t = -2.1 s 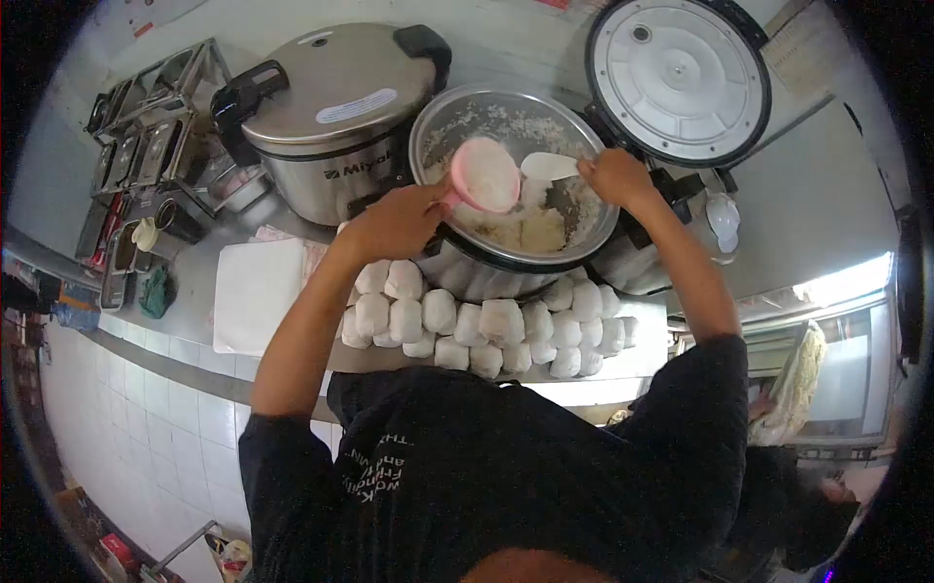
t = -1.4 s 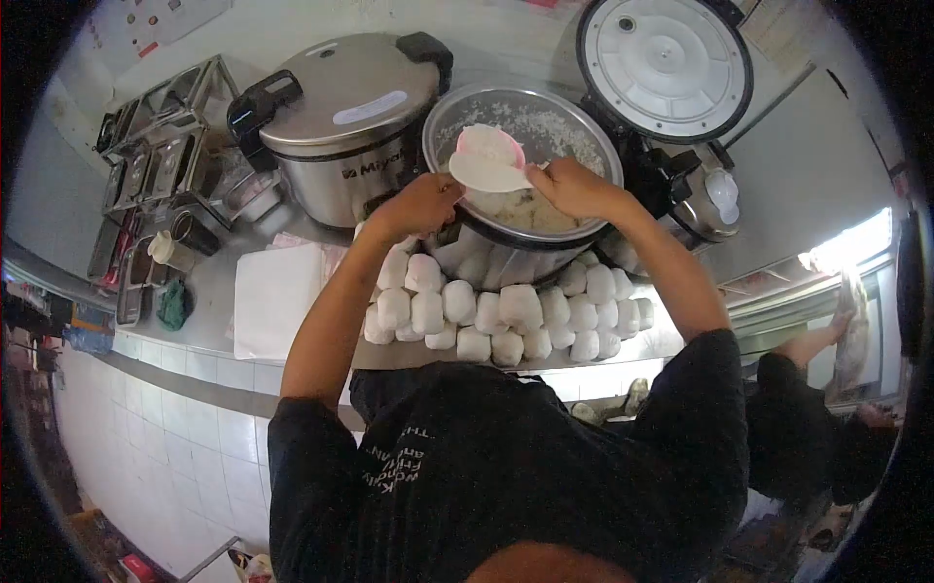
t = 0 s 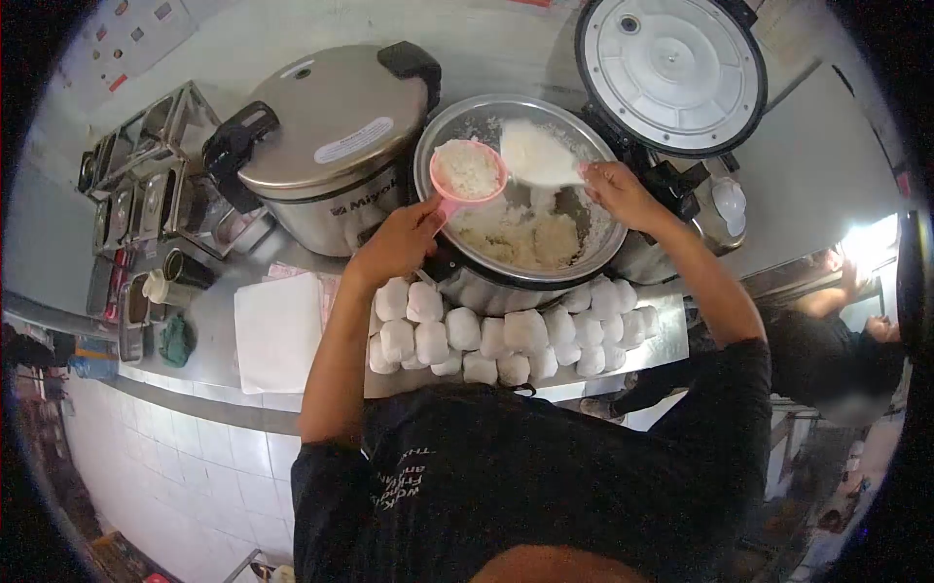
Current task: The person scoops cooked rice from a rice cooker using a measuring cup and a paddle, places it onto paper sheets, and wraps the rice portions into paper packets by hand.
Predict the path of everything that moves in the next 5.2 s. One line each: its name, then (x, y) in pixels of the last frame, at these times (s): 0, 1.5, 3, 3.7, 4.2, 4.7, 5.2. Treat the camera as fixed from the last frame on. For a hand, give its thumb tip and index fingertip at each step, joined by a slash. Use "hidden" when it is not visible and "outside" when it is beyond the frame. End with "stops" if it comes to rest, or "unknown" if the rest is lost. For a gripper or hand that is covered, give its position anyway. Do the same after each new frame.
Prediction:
pink measuring cup: (467, 173) (467, 190) (264, 319) (274, 309) (275, 306) (289, 308) (293, 309)
white rice paddle: (543, 157) (572, 186) hidden hidden hidden hidden hidden
white wrapping paper sheet: (279, 332) (279, 332) (279, 332) (264, 335) (278, 337) (272, 336) (261, 339)
left hand: (445, 213)/(447, 204) (444, 238)/(423, 200) (273, 375)/(275, 363) (281, 398)/(284, 389) (261, 366)/(258, 353) (254, 357)/(253, 352) (293, 390)/(292, 367)
right hand: (577, 174)/(584, 195) (595, 176)/(616, 164) (271, 337)/(267, 347) (281, 332)/(279, 331) (283, 329)/(280, 329) (298, 331)/(293, 329) (302, 333)/(297, 327)

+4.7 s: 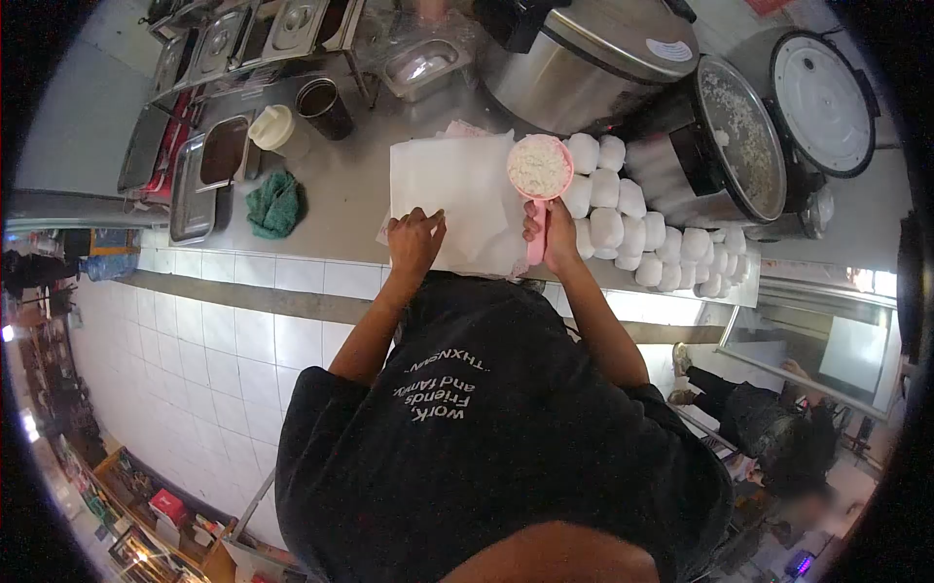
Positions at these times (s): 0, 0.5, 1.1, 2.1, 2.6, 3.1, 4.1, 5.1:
pink measuring cup: (540, 171) (549, 170) (466, 193) hidden hidden hidden hidden (717, 134)
white wrapping paper sheet: (454, 201) (457, 202) (451, 212) (457, 223) (453, 211) (453, 199) (481, 196) (476, 217)
left hand: (442, 222)/(441, 217) (520, 264)/(522, 238) (430, 251)/(432, 243) (434, 248)/(433, 222) (425, 235)/(424, 227) (400, 196)/(362, 179) (468, 242)/(475, 211) (466, 228)/(474, 207)
right hand: (549, 197)/(536, 194) (557, 201)/(544, 194) (504, 213)/(492, 186) (496, 245)/(499, 228) (512, 234)/(510, 227) (505, 198)/(509, 193) (489, 165)/(501, 150) (487, 215)/(487, 206)

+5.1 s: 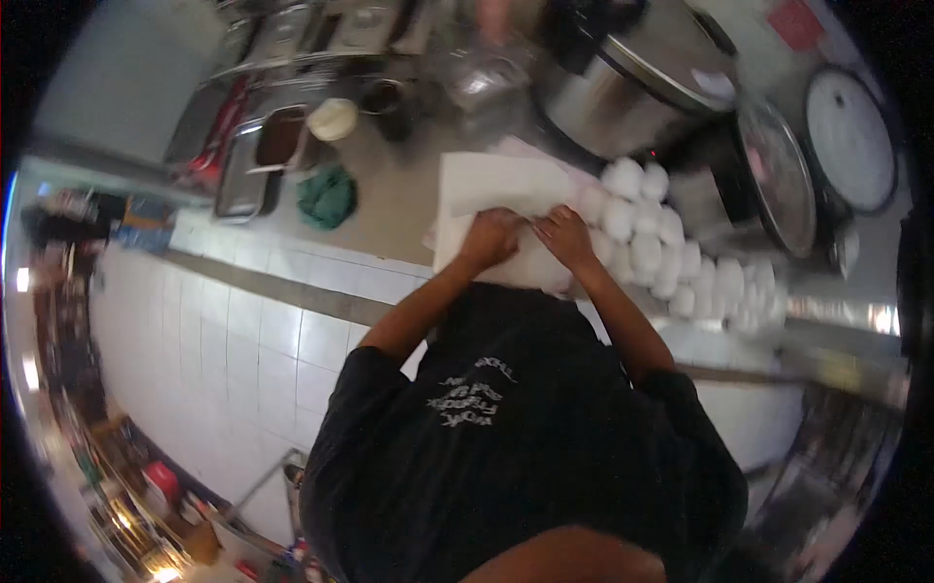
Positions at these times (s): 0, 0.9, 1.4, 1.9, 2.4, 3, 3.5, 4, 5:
pink measuring cup: (756, 163) (756, 163) (756, 163) (756, 163) (756, 163) (756, 163) (743, 160) (754, 138) (739, 159)
white wrapping paper sheet: (525, 230) (513, 203) (500, 205) (569, 174) (705, 269) stops
left hand: (515, 240)/(524, 220) (490, 211)/(486, 199) (517, 242)/(511, 200) (581, 240)/(570, 195) (715, 278)/(714, 250) (723, 287)/(735, 260) (725, 288)/(739, 271) (778, 239)/(764, 182) (768, 211)/(764, 194)
right hand: (536, 229)/(536, 221) (541, 209)/(542, 200) (514, 218)/(518, 217) (597, 202)/(628, 179) (723, 264)/(722, 266) (784, 307)/(786, 281) (732, 191)/(737, 183) (767, 154)/(763, 144) (760, 175)/(754, 168)

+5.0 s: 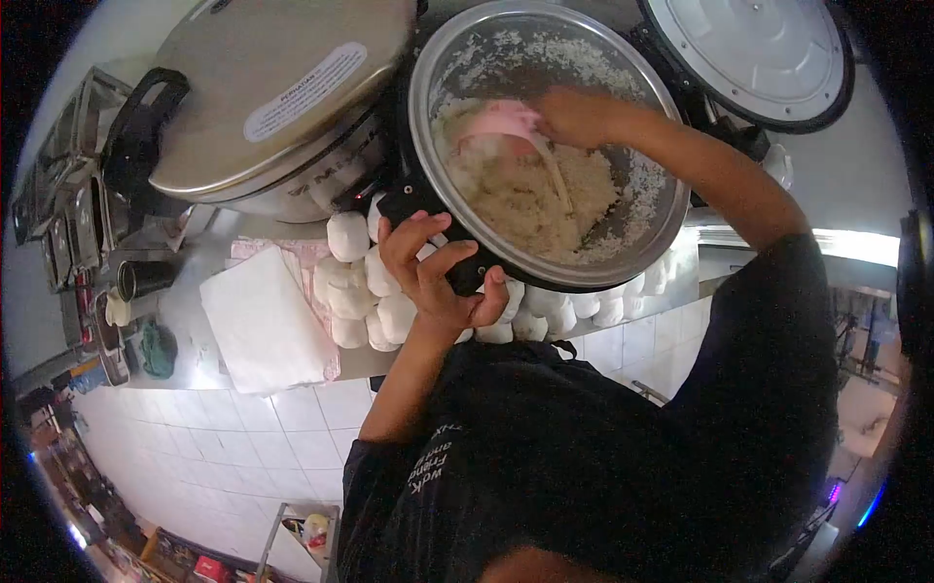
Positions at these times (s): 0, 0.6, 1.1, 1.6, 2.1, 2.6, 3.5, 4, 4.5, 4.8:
pink measuring cup: (499, 128) (549, 209) (610, 147) (627, 41) (563, 120) (531, 161) (503, 159) (435, 169) (504, 167) (493, 153)
white rice paddle: (547, 163) (547, 163) (547, 163) (547, 163) (542, 135) (538, 114) (629, 147) (573, 170) stops
glass refrigerator door: (857, 329) (857, 329) (857, 329) (857, 329) (857, 329) (857, 329) (857, 329) (835, 292) (832, 268) (874, 350)
left hand: (495, 265)/(466, 245) (485, 258)/(464, 252) (578, 305)/(528, 255) (639, 127)/(627, 126) (517, 177)/(509, 145) (459, 237)/(468, 194) (472, 242)/(459, 193) (406, 256)/(407, 234) (466, 257)/(461, 262) (459, 242)/(443, 208)
right hand: (545, 139)/(537, 127) (583, 209)/(583, 200) (656, 183)/(641, 191) (614, 89)/(577, 77) (552, 143)/(562, 134) (567, 139)/(569, 119) (678, 177)/(684, 161) (856, 284)/(849, 265) (839, 249)/(848, 242) (885, 234)/(901, 241)

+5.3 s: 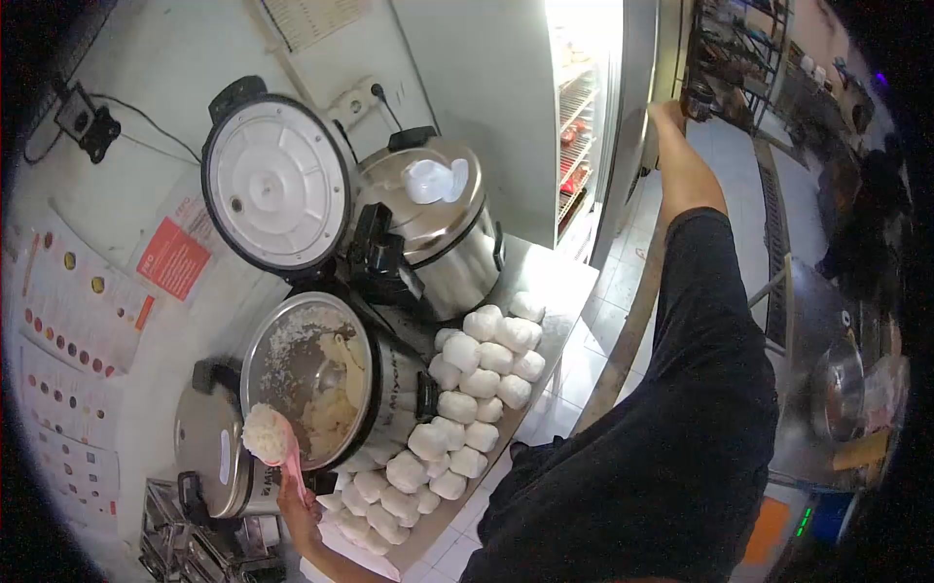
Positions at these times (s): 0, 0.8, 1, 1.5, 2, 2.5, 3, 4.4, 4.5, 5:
pink measuring cup: (273, 439) (289, 434) (306, 397) hidden hidden hidden hidden (280, 418) (278, 421) (278, 441)
glass refrigerator door: (638, 109) (613, 65) (613, 65) (644, 38) (652, 40) (658, 50) (651, 71) (603, 97) stops
left hand: (289, 477)/(285, 465) (333, 393)/(330, 389) (384, 295)/(379, 299) (419, 209)/(417, 218) (414, 204)/(416, 216) (405, 208)/(409, 223) (389, 236)/(397, 252) (302, 455)/(305, 449) (302, 460)/(297, 450) (296, 488)/(295, 475)
right hand: (635, 99)/(661, 98) (596, 31)/(613, 37) (592, 20)/(606, 25) (586, 6)/(596, 8) (606, 23)/(611, 22) outside (671, 60)/(664, 56) (366, 288)/(347, 279) (347, 325)/(332, 325) (339, 368)/(336, 363)

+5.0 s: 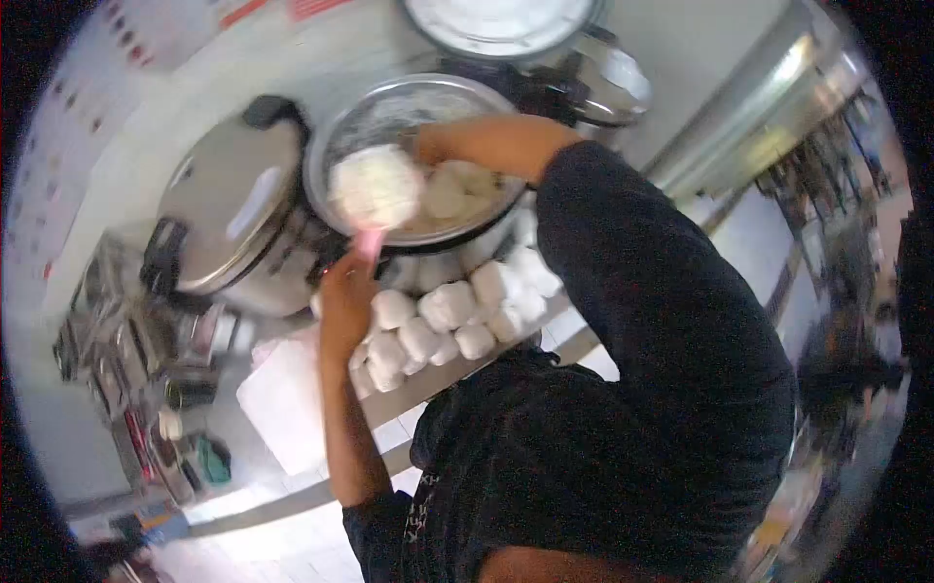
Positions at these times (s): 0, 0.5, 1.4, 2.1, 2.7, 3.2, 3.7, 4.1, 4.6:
pink measuring cup: (376, 192) (369, 186) (356, 176) (390, 177) (389, 186) (387, 184) (400, 275) (333, 375) (286, 412)
white rice paddle: hidden hidden (393, 177) (413, 154) (393, 169) (445, 115) (417, 132) stops
left hand: (366, 261)/(366, 246) (351, 244)/(355, 232) (342, 244)/(351, 230) (366, 226)/(374, 223) (373, 226)/(379, 211) (372, 234)/(381, 216) (409, 371)/(381, 330) (301, 439)/(277, 424) (292, 464)/(286, 453)
right hand: (434, 168)/(428, 163) (468, 157)/(466, 146) (423, 162)/(451, 162) (439, 141)/(470, 137) (421, 167)/(453, 170) (468, 108)/(477, 95) (432, 308)/(412, 309) (352, 398)/(345, 410) (308, 412)/(291, 399)

